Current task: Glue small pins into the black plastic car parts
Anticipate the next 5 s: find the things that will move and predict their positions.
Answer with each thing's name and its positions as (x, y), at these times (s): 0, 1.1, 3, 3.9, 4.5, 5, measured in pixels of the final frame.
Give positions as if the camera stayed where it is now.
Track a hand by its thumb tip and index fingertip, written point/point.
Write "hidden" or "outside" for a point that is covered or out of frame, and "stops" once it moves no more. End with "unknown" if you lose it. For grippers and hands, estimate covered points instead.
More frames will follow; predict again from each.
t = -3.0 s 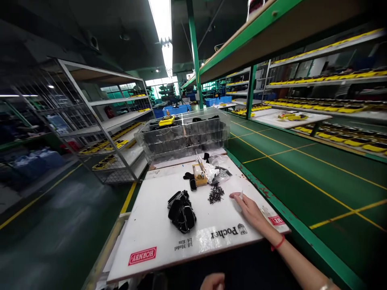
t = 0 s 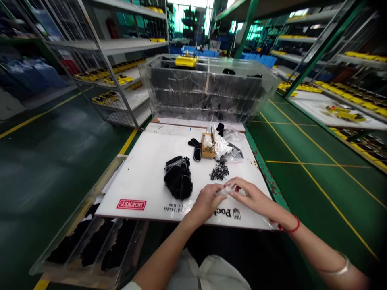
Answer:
white plastic glue bottle: hidden hidden (216, 196) (242, 215) (245, 230) (243, 216)
white nozzle cap: (232, 189) (241, 177) (221, 121) (243, 172) stops
white nozzle cap: hidden hidden hidden (260, 201) (260, 216) (255, 214)
left hand: (226, 198)/(227, 191) (228, 193)/(229, 186) (213, 193)/(221, 188) (253, 225)/(245, 204) (264, 246)/(256, 237) (252, 223)/(250, 216)
right hand: (231, 193)/(226, 188) (237, 183)/(234, 170) (223, 106)/(225, 112) (237, 200)/(263, 212) (242, 217)/(256, 229) (249, 219)/(244, 206)

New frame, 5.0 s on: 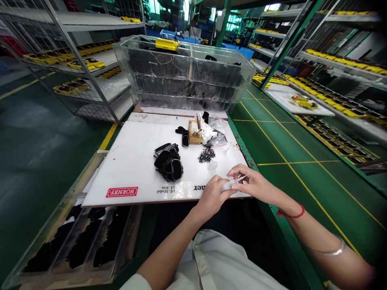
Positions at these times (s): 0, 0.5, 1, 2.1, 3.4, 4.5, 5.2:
white plastic glue bottle: (227, 186) (225, 185) (220, 183) (234, 175) (238, 176) stops
translucent plastic glue bottle: (212, 167) (212, 167) (212, 167) (213, 166) (226, 177) hidden (227, 176)
white nozzle cap: (237, 180) (236, 174) (232, 162) stops
left hand: (235, 190)/(233, 185) (229, 191)/(228, 186) (222, 187)/(223, 179) (216, 169)/(214, 160) (229, 180)/(227, 174) unknown
right hand: (232, 186)/(228, 178) (235, 177)/(231, 168) (231, 164)/(231, 159) (233, 178)/(231, 172) (239, 180)/(236, 174) stops

